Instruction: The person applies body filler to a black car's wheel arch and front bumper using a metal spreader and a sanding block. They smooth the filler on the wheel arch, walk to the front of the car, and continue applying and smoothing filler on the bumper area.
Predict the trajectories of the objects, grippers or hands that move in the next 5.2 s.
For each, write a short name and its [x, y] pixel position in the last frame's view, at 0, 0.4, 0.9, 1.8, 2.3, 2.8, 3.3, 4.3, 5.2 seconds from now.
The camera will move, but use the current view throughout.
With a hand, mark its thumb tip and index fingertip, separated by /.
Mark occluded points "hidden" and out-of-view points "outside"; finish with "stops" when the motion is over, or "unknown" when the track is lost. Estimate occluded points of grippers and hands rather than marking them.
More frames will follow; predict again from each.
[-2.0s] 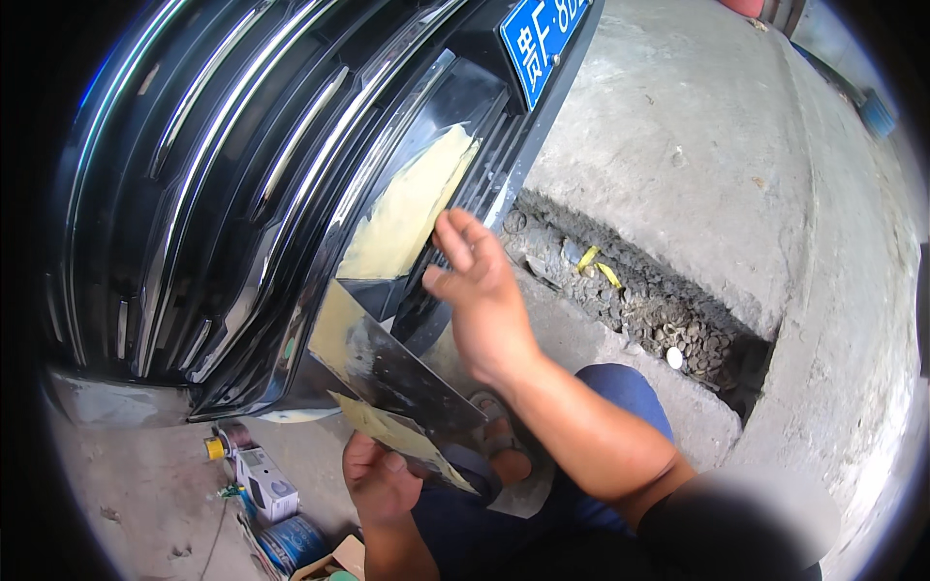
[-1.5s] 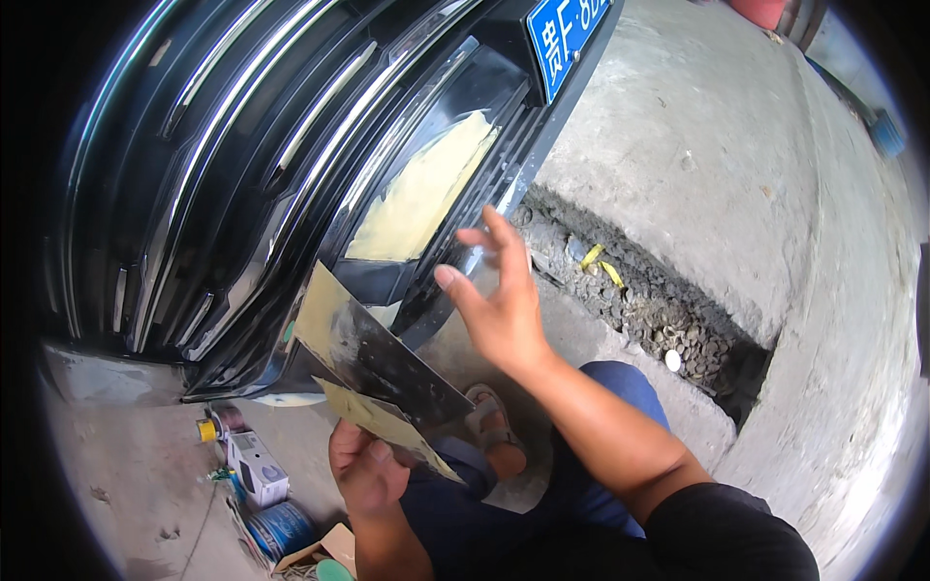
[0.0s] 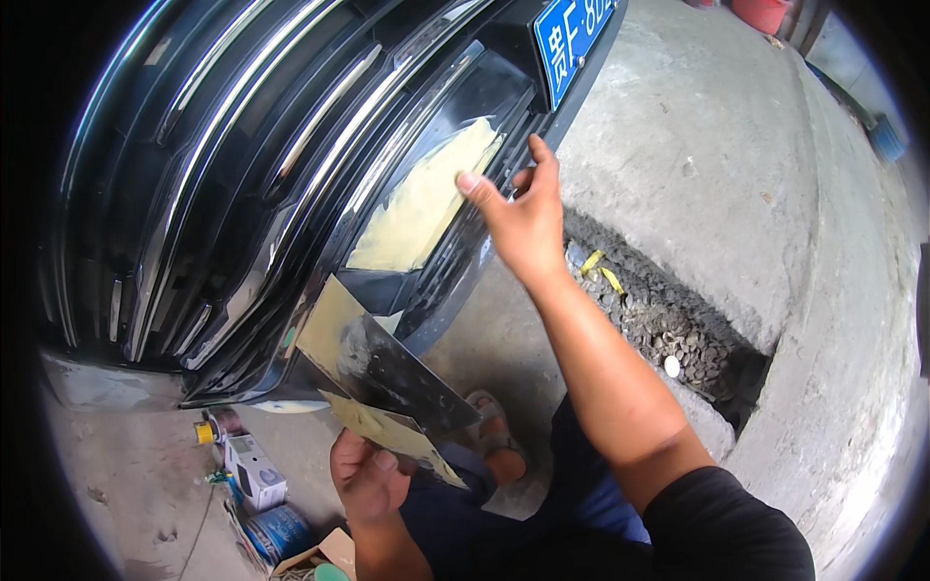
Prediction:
metal filler spreader: [379, 360] [379, 358] [374, 357] [366, 362] [368, 362] [369, 358] [366, 365] [553, 413] [557, 359]
metal palette with filler blob: [392, 437] [395, 436] [394, 435] [384, 439] [387, 439] [386, 438] [388, 441] [393, 383] [509, 342]
left hand: [381, 464]/[376, 404] [387, 461]/[377, 403] [384, 461]/[376, 405] [375, 468]/[367, 405] [378, 465]/[370, 402] [379, 465]/[369, 404] [378, 472]/[371, 414] [408, 430]/[366, 376] [493, 421]/[499, 384]
right hand: [453, 184]/[533, 148] [485, 176]/[511, 114] [426, 288]/[408, 216] [392, 349]/[355, 289] [508, 159]/[531, 111] [435, 295]/[455, 229] [440, 302]/[450, 241] [576, 410]/[579, 318] [585, 362]/[589, 235]

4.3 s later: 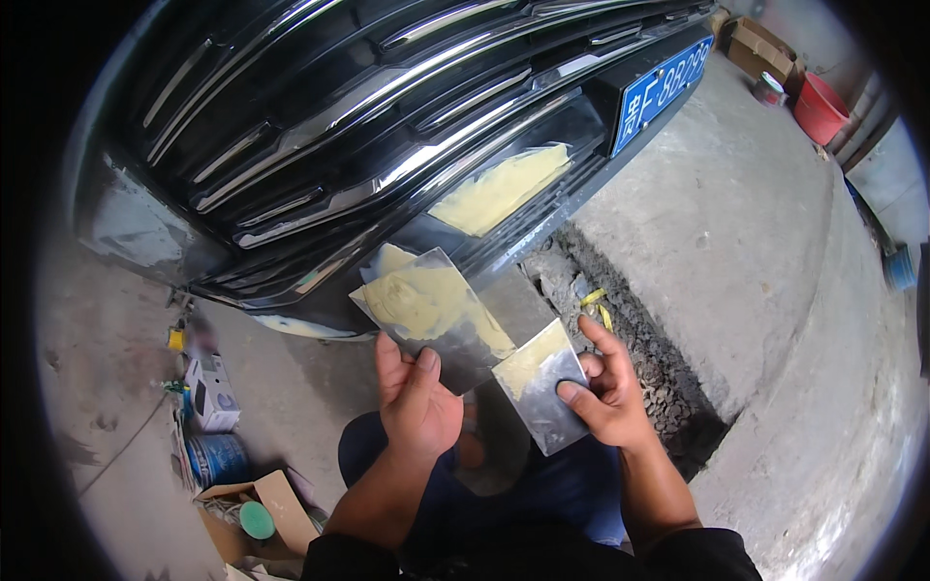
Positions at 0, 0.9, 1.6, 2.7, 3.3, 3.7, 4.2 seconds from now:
metal filler spreader: [545, 386] [568, 332] [562, 314] [537, 334] [491, 356] [513, 409] [454, 451]
metal palette with filler blob: [432, 317] [529, 316] [511, 365] [310, 367] [343, 359] [404, 316] [362, 341]
left hand: [431, 359]/[411, 304] [496, 378]/[511, 347] [476, 374]/[485, 334] [304, 392]/[283, 352] [323, 366]/[329, 349] [378, 321]/[394, 302] [344, 335]/[356, 327]
right hand: [564, 389]/[585, 316] [587, 341]/[616, 249] [595, 350]/[558, 295] [569, 346]/[543, 282] [512, 383]/[500, 315] [513, 449]/[547, 373] [433, 477]/[483, 427]

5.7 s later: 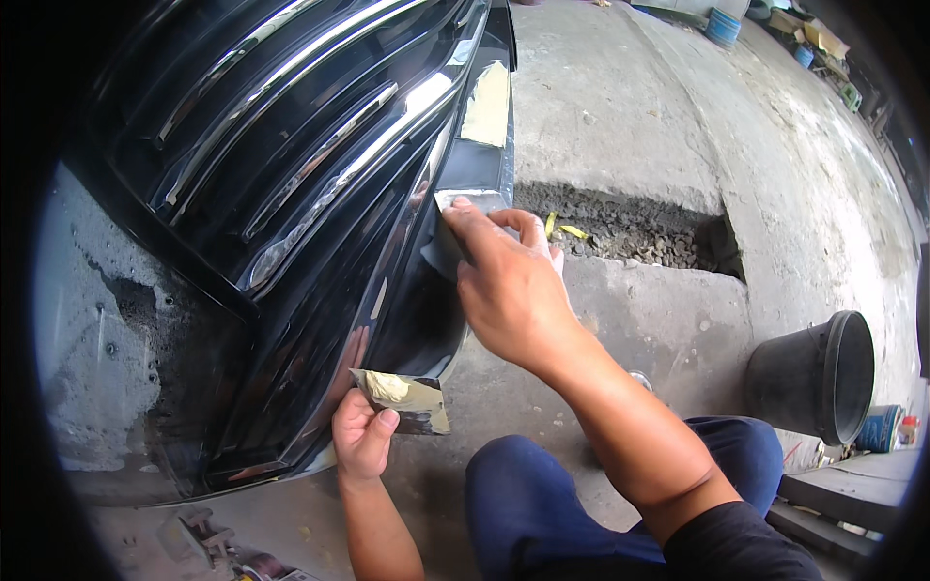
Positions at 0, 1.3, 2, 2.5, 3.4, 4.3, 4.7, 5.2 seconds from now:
metal filler spreader: [480, 218] [468, 263] [492, 237] [471, 266] [472, 259] [482, 282] [512, 243] [521, 289]
right hand: [478, 275]/[457, 216] [460, 325]/[439, 271] [494, 299]/[463, 247] [460, 324]/[432, 280] [468, 311]/[436, 264] [479, 333]/[443, 292] [515, 309]/[481, 262] [522, 340]/[489, 299]

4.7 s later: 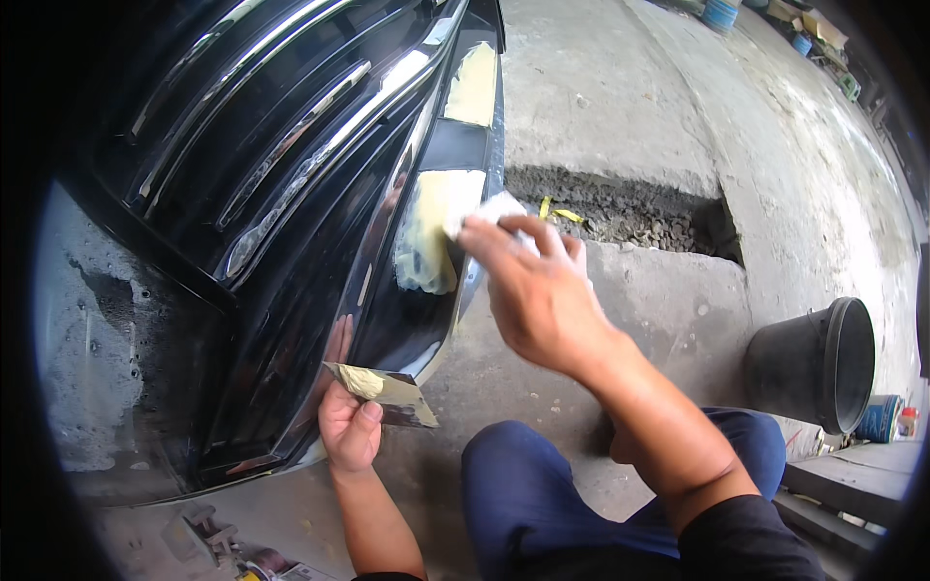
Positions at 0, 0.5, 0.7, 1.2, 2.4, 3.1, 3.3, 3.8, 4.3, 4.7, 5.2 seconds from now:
metal filler spreader: [501, 225] [513, 272] [499, 223] [483, 200] [497, 260] [500, 224] [478, 211] [496, 201] [495, 199] [491, 199] [485, 278]
left hand: [372, 407]/[371, 377] [373, 404]/[368, 367] [372, 403]/[352, 345] [376, 403]/[342, 333] stops
right hand: [506, 293]/[470, 245] [515, 325]/[479, 284] [502, 277]/[471, 222] [474, 255]/[456, 202] [495, 309]/[468, 263] [498, 284]/[471, 233] [474, 272]/[454, 219] [493, 250]/[479, 201] [491, 252]/[474, 201] [489, 255]/[470, 202] [484, 331]/[457, 292]

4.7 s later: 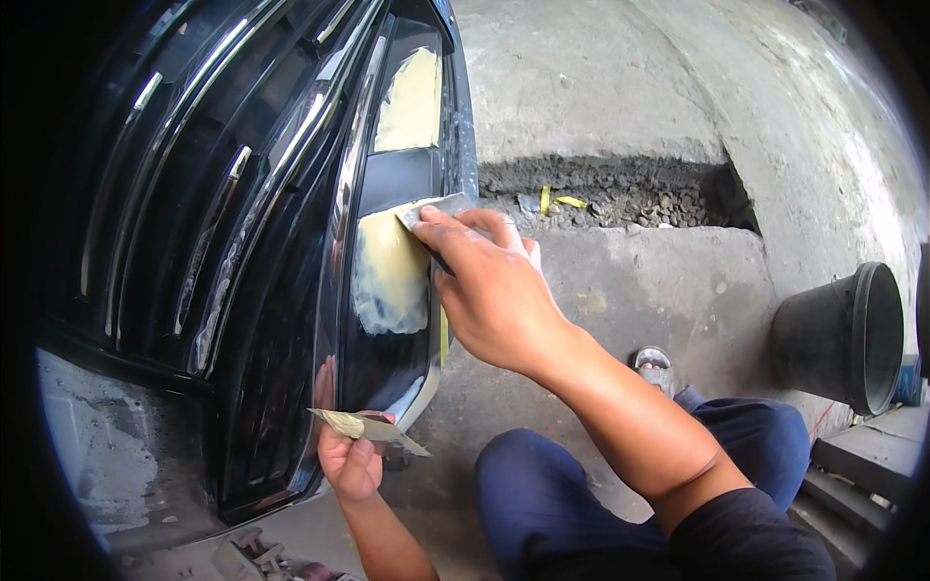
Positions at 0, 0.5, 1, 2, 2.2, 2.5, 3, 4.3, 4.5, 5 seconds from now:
metal filler spreader: [448, 225] [459, 305] [456, 394] [437, 238] [442, 278] [433, 236] [425, 237] [461, 217] [461, 276] [460, 216]
metal palette with filler blob: [369, 428] [368, 422] [372, 403] [366, 421] [366, 421] [365, 422] [364, 424] [358, 425] stops
left hand: [366, 441]/[334, 377] [361, 434]/[331, 372] [366, 431]/[345, 395] [362, 433]/[346, 397] [363, 435]/[342, 392] [364, 438]/[336, 388] [363, 438]/[346, 394] [355, 441]/[323, 387] stops
right hand: [457, 283]/[425, 233] [466, 359]/[431, 326] [510, 443]/[468, 421] [445, 301]/[410, 254] [451, 335]/[415, 292] [437, 299]/[404, 248] [429, 303]/[394, 249] [479, 278]/[440, 232] [472, 336]/[432, 295] [470, 273]/[440, 229]

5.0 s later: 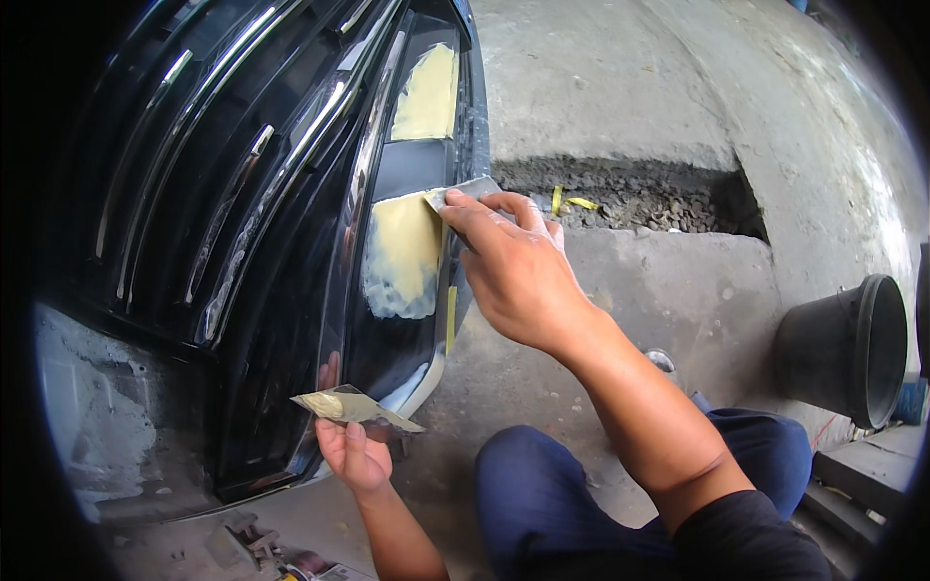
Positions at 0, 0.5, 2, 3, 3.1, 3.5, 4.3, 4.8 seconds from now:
metal filler spreader: [472, 205] [475, 203] [527, 308] [469, 341] [477, 344] [505, 261] [473, 226] [468, 211]
metal palette with filler blob: [356, 410] [358, 411] [382, 376] [416, 361] [421, 356] [357, 391] [353, 404] [353, 404]
left hand: [355, 424]/[327, 372] [356, 425]/[324, 371] [380, 403]/[358, 370] [436, 405]/[410, 358] [436, 401]/[413, 356] [357, 407]/[331, 371] [356, 416]/[316, 370] [356, 417]/[317, 370]
right hand: [480, 261]/[453, 217] [489, 265]/[458, 220] [537, 361]/[515, 324] [494, 406]/[463, 388] [497, 407]/[469, 386] [506, 292]/[489, 248] [473, 264]/[460, 221] [469, 257]/[456, 217]

